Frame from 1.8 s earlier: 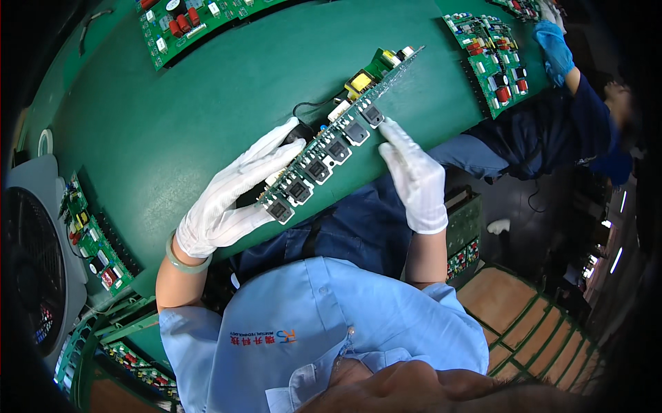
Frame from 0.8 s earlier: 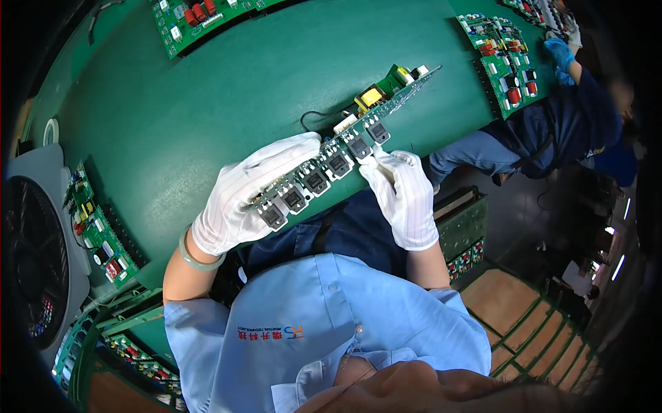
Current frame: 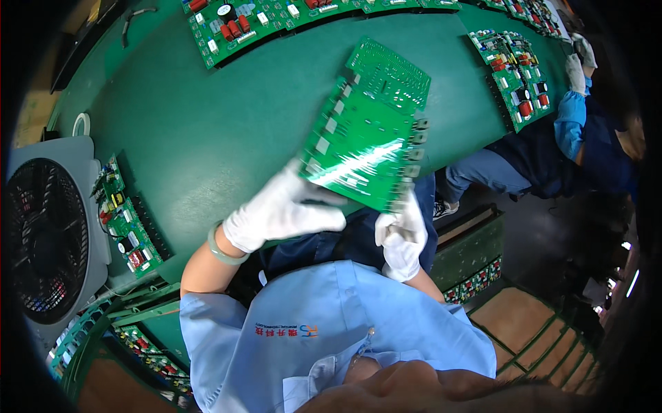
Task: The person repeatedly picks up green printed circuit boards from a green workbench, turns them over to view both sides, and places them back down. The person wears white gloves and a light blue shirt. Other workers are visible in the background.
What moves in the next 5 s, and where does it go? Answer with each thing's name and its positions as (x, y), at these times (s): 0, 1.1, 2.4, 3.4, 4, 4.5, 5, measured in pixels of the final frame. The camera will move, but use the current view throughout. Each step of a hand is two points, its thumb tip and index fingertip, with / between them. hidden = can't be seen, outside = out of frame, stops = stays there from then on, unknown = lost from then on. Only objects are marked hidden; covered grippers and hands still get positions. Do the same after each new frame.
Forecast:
green circuit board: (367, 126) (344, 159) (347, 158) (366, 155) (366, 157) (362, 153) (334, 142)
small blade tool with white handle: hidden (342, 239) (385, 221) (390, 193) (378, 193) (395, 192) (463, 152)
left hand: (345, 220)/(344, 147) (299, 176)/(292, 129) (297, 170)/(283, 121) (326, 190)/(306, 157) (327, 189)/(306, 156) (325, 187)/(303, 155) (290, 163)/(285, 138)
right hand: (384, 219)/(402, 177) (344, 227)/(334, 186) (390, 208)/(386, 179) (388, 202)/(398, 180) (378, 202)/(380, 187) (394, 200)/(399, 185) (449, 152)/(460, 140)

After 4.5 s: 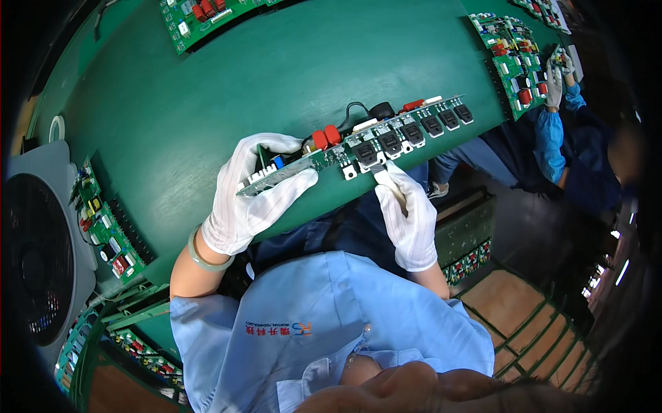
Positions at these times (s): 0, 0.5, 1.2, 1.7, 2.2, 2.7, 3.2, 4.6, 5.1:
green circuit board: (354, 142) (321, 129) (310, 118) (311, 125) (311, 126) (313, 125) stops
small blade tool with white handle: (388, 182) (462, 142) (442, 114) (451, 118) stops
left hand: (312, 180)/(286, 146) (272, 155)/(267, 125) (206, 110)/(239, 99) (178, 108)/(229, 90) (179, 115)/(231, 95) unknown
right hand: (386, 191)/(392, 174) (447, 141)/(460, 128) (406, 119)/(398, 94) (416, 118)/(408, 98) (421, 121)/(418, 100) (419, 119)/(409, 107) (419, 119)/(411, 104) (415, 124)/(407, 107) (416, 122)/(410, 103)

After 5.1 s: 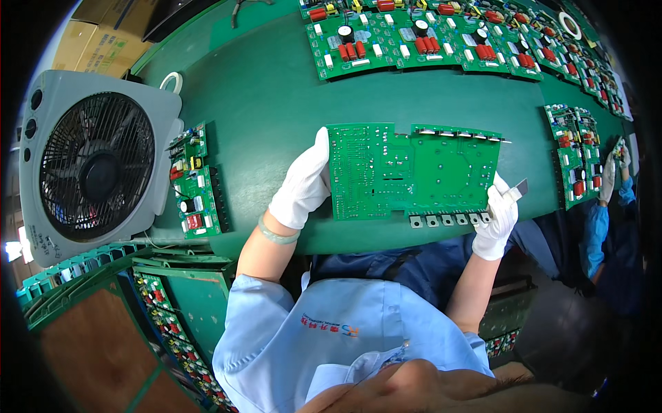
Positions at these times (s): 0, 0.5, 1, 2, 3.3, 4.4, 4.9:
green circuit board: (412, 173) (409, 174) (406, 172) (404, 162) (404, 163) (353, 84) (405, 169)
small blade tool with white handle: (515, 193) (515, 193) (514, 193) hidden (488, 185) (488, 247) (499, 188)
left hand: (320, 131)/(357, 132) (313, 128)/(353, 130) (318, 125)/(357, 127) (365, 152)/(364, 125) (365, 149)/(366, 126) (279, 133)/(270, 115) (326, 158)/(331, 117)
right hand: (486, 195)/(485, 177) (487, 192)/(486, 173) (486, 189)/(485, 170) (431, 205)/(419, 181) (482, 191)/(488, 181) (520, 243)/(518, 223) (491, 189)/(486, 161)

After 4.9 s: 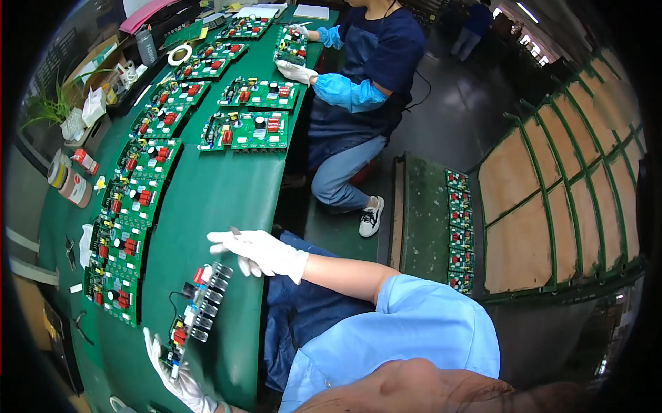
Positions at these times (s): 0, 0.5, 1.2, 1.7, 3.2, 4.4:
green circuit board: (194, 313) (204, 329) (187, 344) (185, 381) (178, 408) (180, 391)
small blade tool with white handle: (236, 233) (227, 285) (222, 272) (219, 264) (210, 279) hidden
left hand: (174, 358)/(154, 340) (159, 374)/(140, 365) (254, 345)/(201, 335) (229, 378)/(195, 383) (214, 395)/(191, 394) outside
right hand: (228, 247)/(215, 237) (225, 297)/(207, 282) (216, 272)/(204, 265) (219, 266)/(205, 261) (214, 277)/(210, 274) (215, 271)/(202, 265)

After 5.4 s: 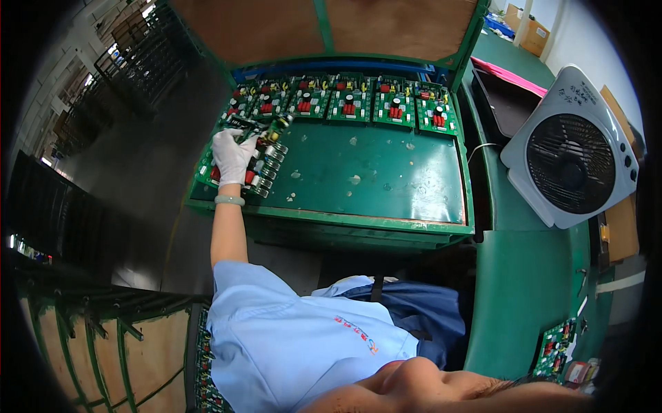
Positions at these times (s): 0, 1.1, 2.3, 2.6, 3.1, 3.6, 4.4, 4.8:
left hand: (255, 136)/(239, 133) (229, 166)/(216, 161) (274, 180)/(261, 161) (266, 180)/(253, 163) (278, 171)/(265, 155) (442, 175)/(446, 158) (498, 323)/(510, 321) (496, 328)/(507, 328)
right hand: (487, 395)/(491, 394) (488, 394)/(494, 392) (485, 398)/(492, 395) (485, 397)/(493, 393) (483, 400)/(491, 398) outside outside outside

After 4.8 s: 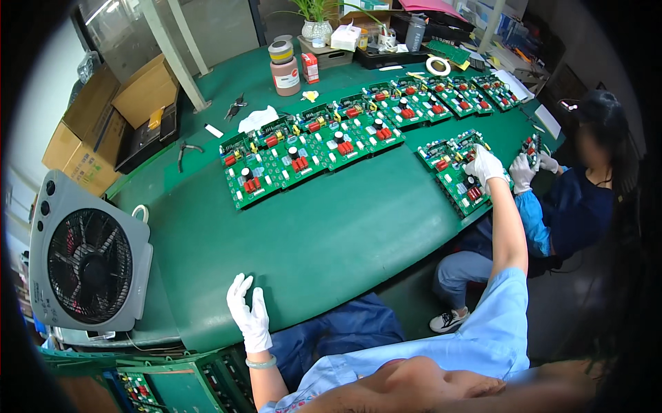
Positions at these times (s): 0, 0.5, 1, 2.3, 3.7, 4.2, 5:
green circuit board: (453, 178) (398, 204) (218, 302) (216, 304) (209, 298) (204, 303) outside
green circuit board: (480, 160) (433, 182) (223, 310) (236, 298) (252, 287) (254, 305) outside
small blade tool with white handle: hidden hidden hidden (281, 256) (303, 242) (306, 240) (313, 236)
left hand: (257, 291)/(249, 281) (268, 293)/(257, 279) (258, 342)/(215, 303) (213, 304)/(202, 283) (241, 283)/(235, 291) (242, 302)/(235, 308) outside
right hand: (471, 167)/(476, 150) (426, 184)/(427, 169) (230, 278)/(237, 259) (247, 240)/(242, 237) (280, 217)/(271, 217) (283, 213)/(276, 213) (286, 211)/(278, 206)

